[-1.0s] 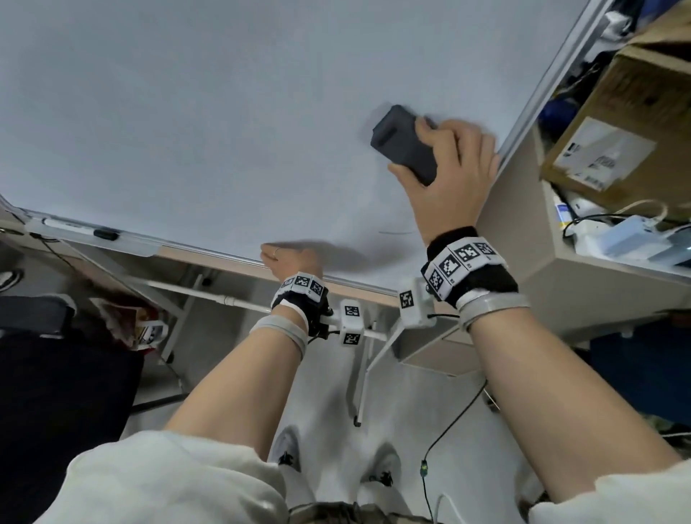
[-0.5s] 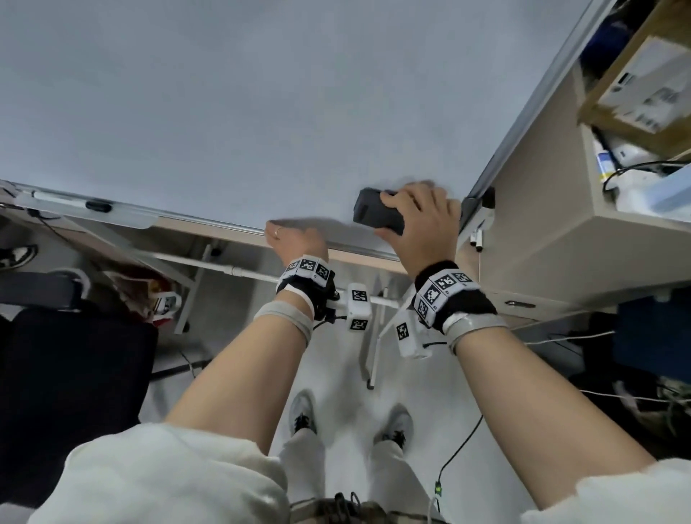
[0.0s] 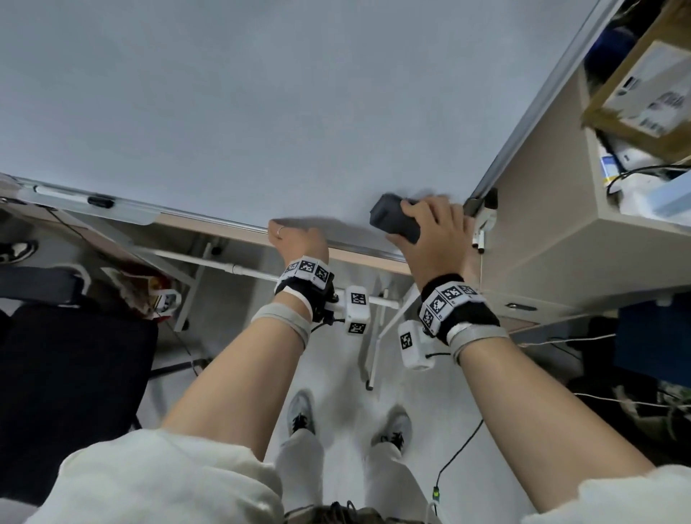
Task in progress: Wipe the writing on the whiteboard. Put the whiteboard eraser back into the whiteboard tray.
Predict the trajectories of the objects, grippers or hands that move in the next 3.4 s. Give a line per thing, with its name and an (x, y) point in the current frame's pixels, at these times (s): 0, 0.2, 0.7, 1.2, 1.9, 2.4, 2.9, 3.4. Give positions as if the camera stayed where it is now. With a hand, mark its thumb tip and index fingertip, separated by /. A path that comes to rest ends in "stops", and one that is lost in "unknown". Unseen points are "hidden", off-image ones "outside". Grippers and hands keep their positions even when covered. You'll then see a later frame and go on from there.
dark gray whiteboard eraser: (399, 219) (404, 156) (376, 178) (286, 129) (145, 148) (55, 159) (21, 127) (61, 140)
left hand: (306, 236)/(279, 226) (294, 223)/(279, 224) (283, 237)/(252, 225) (200, 217)/(180, 211) (84, 230)/(67, 221) (17, 197)/(20, 205) (57, 206)/(65, 215) (41, 195)/(86, 222)
right hand: (389, 239)/(407, 214) (395, 179)/(418, 148) (367, 203)/(390, 174) (278, 158)/(301, 129) (152, 178)/(154, 142) (65, 186)/(55, 149) (33, 153)/(23, 116) (43, 151)/(80, 127)

